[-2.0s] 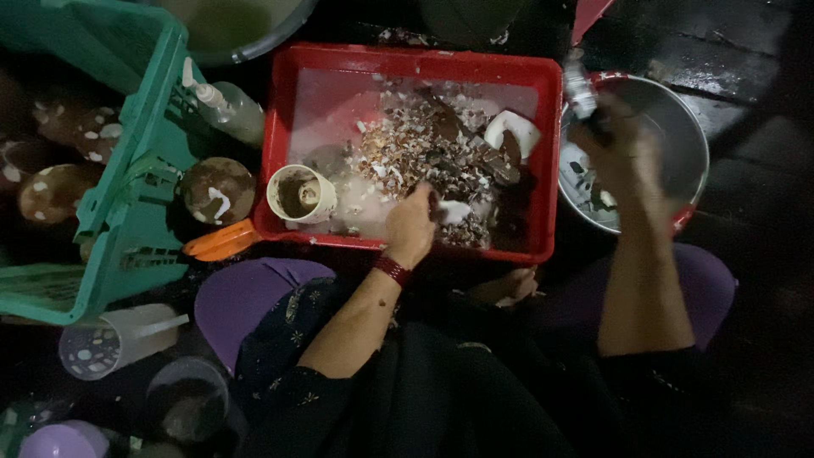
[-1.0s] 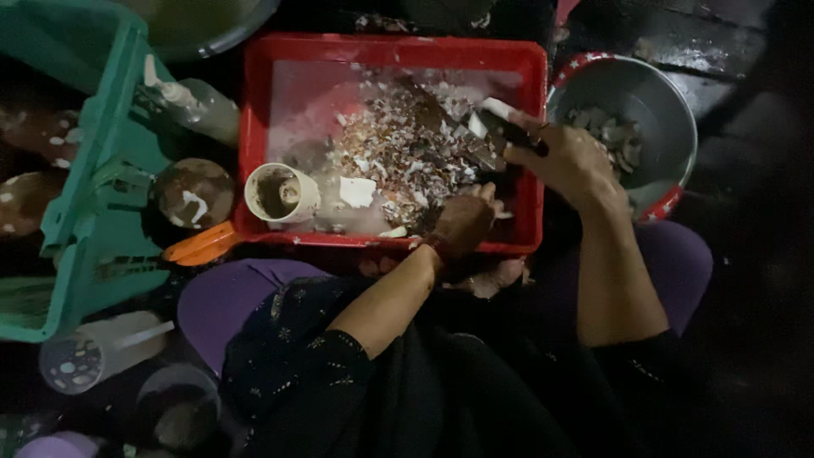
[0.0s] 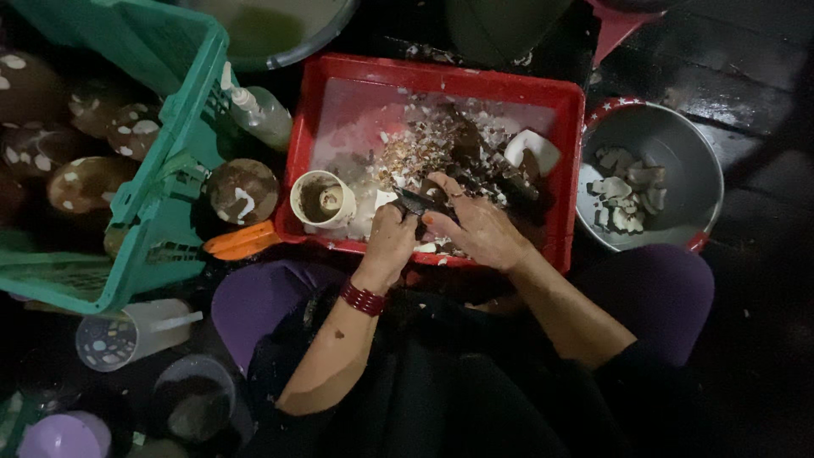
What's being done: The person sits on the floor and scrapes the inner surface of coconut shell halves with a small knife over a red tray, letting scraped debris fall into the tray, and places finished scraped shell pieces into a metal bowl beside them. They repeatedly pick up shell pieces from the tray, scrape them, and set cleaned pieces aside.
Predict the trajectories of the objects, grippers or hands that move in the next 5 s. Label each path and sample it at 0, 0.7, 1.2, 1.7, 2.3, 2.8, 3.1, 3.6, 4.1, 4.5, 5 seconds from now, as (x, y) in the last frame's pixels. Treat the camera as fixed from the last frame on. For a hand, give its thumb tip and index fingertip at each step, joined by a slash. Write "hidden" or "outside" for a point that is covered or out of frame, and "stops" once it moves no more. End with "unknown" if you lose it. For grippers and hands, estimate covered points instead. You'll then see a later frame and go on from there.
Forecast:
small dark-handled knife: (422, 204) (420, 195) (420, 203) (424, 193) (455, 213) (421, 199) (424, 200) (427, 201) (421, 202) (425, 196) (427, 198)
small brown-skinned coconut piece: (407, 211) (415, 214) (403, 207) (412, 206) (415, 194) (405, 202) (410, 209) (410, 206) (409, 208) (415, 209) (411, 203)
left hand: (417, 214)/(426, 221) (425, 214)/(429, 217) (408, 205)/(405, 210) (417, 206)/(426, 213) (410, 196)/(415, 195) (408, 207)/(418, 212) (415, 209)/(425, 215) (412, 210)/(422, 211) (410, 212)/(416, 208) (417, 214)/(419, 216) (414, 206)/(423, 210)
right hand: (428, 216)/(434, 171) (425, 203)/(435, 188) (424, 220)/(434, 165) (429, 208)/(437, 181) (447, 202)/(450, 191) (427, 217)/(435, 169) (429, 215)/(440, 186) (430, 214)/(442, 172) (427, 217)/(444, 176) (430, 211)/(445, 182) (430, 213)/(441, 176)

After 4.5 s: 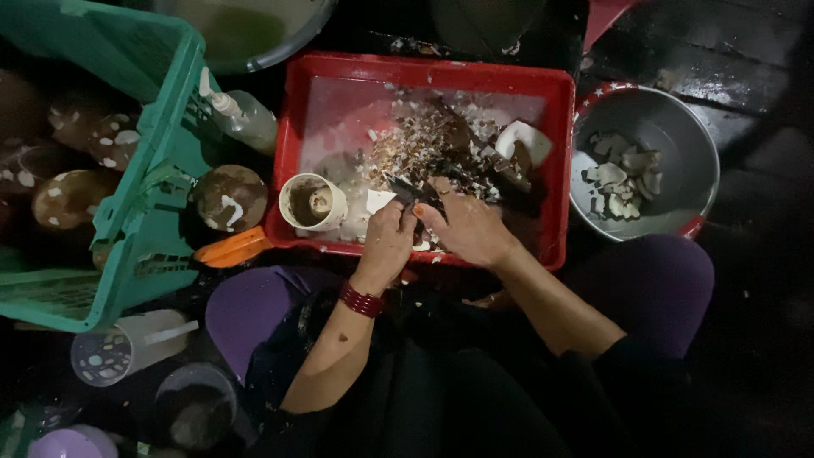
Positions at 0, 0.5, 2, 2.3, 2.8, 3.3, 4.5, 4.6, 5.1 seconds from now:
small brown-skinned coconut piece: (408, 206) (404, 201) (403, 200) (407, 202) (409, 203) (408, 200) (424, 208) (420, 201) (401, 200)
left hand: (411, 211)/(413, 213) (407, 203)/(416, 207) (404, 203)/(414, 194) (412, 199)/(424, 203) (413, 203)/(423, 204) (409, 202)/(412, 202) (427, 210)/(433, 196) (423, 202)/(430, 187) (405, 202)/(409, 173)
right hand: (423, 208)/(437, 177) (423, 210)/(432, 172) (427, 212)/(430, 170) (427, 203)/(438, 172) (427, 201)/(441, 175) (427, 207)/(436, 178) (450, 180)/(451, 195) (445, 186)/(445, 170) (419, 211)/(422, 167)

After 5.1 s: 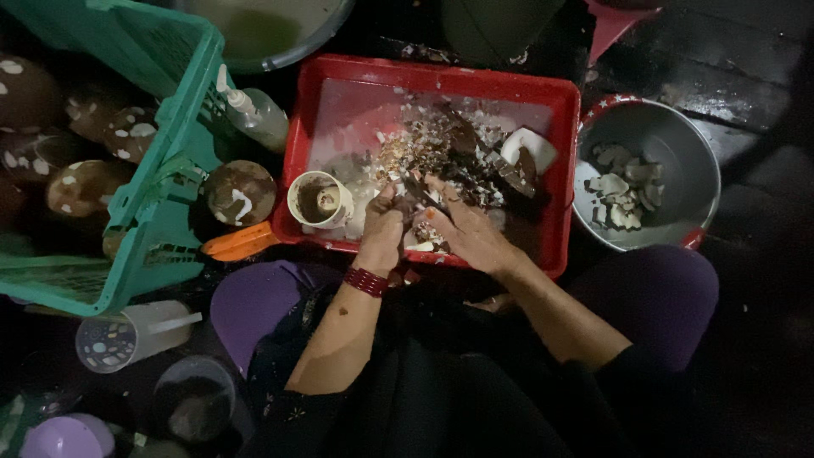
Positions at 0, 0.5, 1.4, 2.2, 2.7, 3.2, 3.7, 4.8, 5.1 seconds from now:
small dark-handled knife: (425, 198) (429, 200) (426, 195) (435, 184) (431, 194) (440, 181) (432, 186) (426, 204) (424, 205)
small brown-skinned coconut piece: (406, 202) (409, 204) (415, 209) (429, 218) (416, 206) (430, 210) (417, 201) (410, 199) (413, 196)
left hand: (410, 204)/(415, 176) (425, 213)/(427, 189) (426, 220)/(433, 210) (434, 228)/(447, 217) (427, 218)/(432, 201) (434, 223)/(444, 197) (425, 215)/(425, 186) (414, 216)/(418, 196) (411, 219)/(417, 195)
right hand: (424, 213)/(428, 170) (430, 211)/(425, 167) (431, 207)/(438, 182) (433, 201)/(445, 187) (433, 207)/(432, 173) (442, 185)/(451, 177) (436, 199)/(442, 182) (432, 215)/(432, 185) (431, 216)/(434, 185)

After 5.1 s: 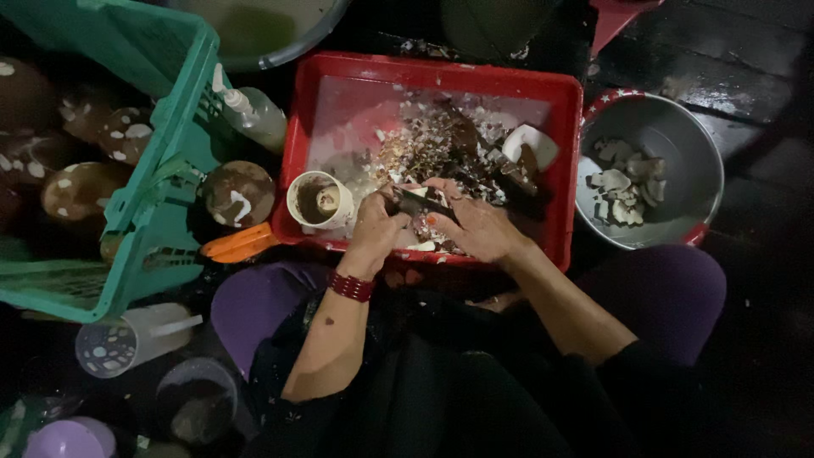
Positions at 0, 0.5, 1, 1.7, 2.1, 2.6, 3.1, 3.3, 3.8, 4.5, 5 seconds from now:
small dark-handled knife: (425, 204) (427, 204) (427, 208) (437, 188) (482, 154) (581, 135) (502, 161) (433, 209) (424, 207) (430, 192) (426, 194)
broad white coconut piece with brown skin: (387, 201) (387, 201) (387, 201) (387, 201) (387, 201) (394, 188) (393, 190) (418, 198) (415, 196) (415, 202) (408, 197)
small brown-skinned coconut piece: (413, 195) (410, 198) (410, 195) (423, 209) (473, 184) hidden hidden hidden hidden hidden hidden
left hand: (411, 217)/(418, 194) (411, 217)/(419, 195) (405, 218)/(418, 195) (430, 219)/(432, 208) (407, 194)/(395, 182) (402, 197)/(401, 184) (382, 185)/(386, 174) (407, 200)/(420, 174) (401, 213)/(421, 181) (416, 208)/(422, 202) (408, 203)/(418, 191)
right hand: (432, 215)/(434, 183) (429, 217)/(432, 187) (433, 214)/(429, 181) (435, 198)/(439, 189) (487, 171)/(481, 159) (573, 158)/(588, 131) (497, 179)/(495, 158) (433, 223)/(442, 165) (428, 217)/(439, 181) (431, 208)/(444, 188) (430, 207)/(439, 196)

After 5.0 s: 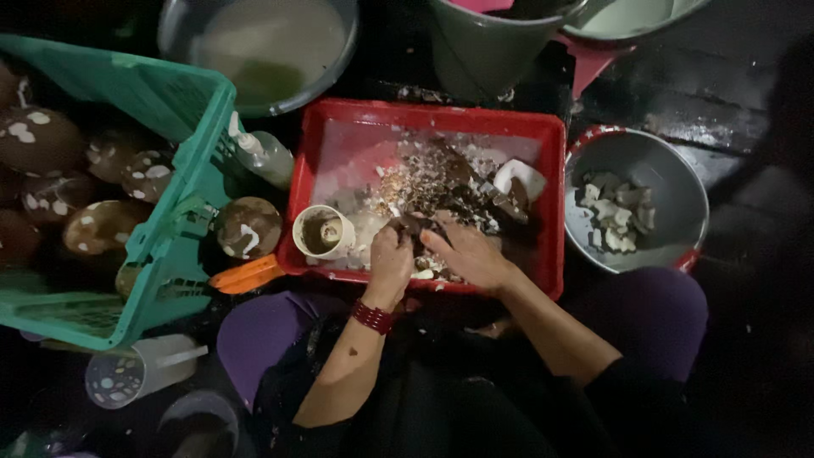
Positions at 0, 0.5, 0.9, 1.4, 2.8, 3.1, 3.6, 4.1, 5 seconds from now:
left hand: (407, 234)/(416, 223) (407, 235)/(409, 225) (424, 237)/(424, 234) (417, 233)/(418, 215) (420, 232)/(421, 226) (431, 240)/(421, 217) (412, 235)/(418, 203) (418, 241)/(424, 220) (417, 231)/(424, 223)
right hand: (428, 237)/(436, 227) (424, 241)/(427, 222) (428, 232)/(440, 230) (433, 232)/(442, 189) (429, 231)/(442, 216) (430, 227)/(450, 214) (427, 251)/(435, 190) (426, 233)/(438, 214) (428, 237)/(437, 228)

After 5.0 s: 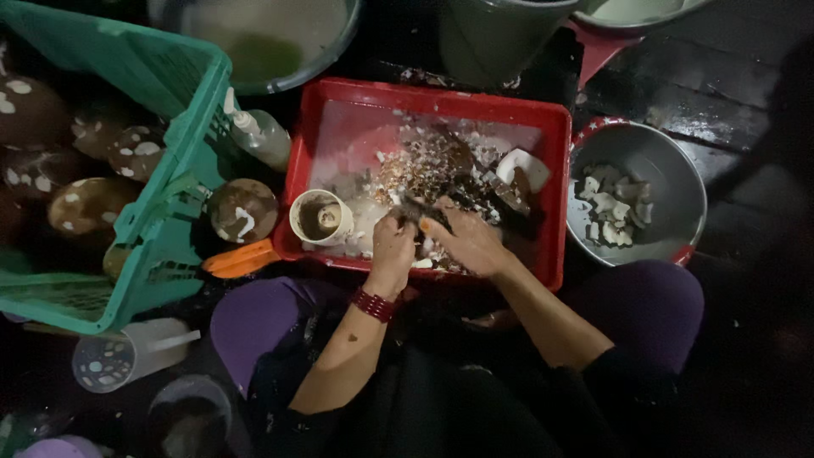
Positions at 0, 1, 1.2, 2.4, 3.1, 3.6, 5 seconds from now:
left hand: (416, 218)/(423, 211) (416, 224)/(423, 211) (415, 222)/(421, 212) (421, 221)/(415, 201) (420, 219)/(414, 201) (414, 215)/(412, 195) (409, 224)/(414, 205)
right hand: (428, 225)/(436, 216) (429, 220)/(434, 203) (428, 222)/(431, 202) (429, 218)/(433, 211) (429, 216)/(434, 199) (446, 198)/(430, 211) (420, 226)/(429, 204)

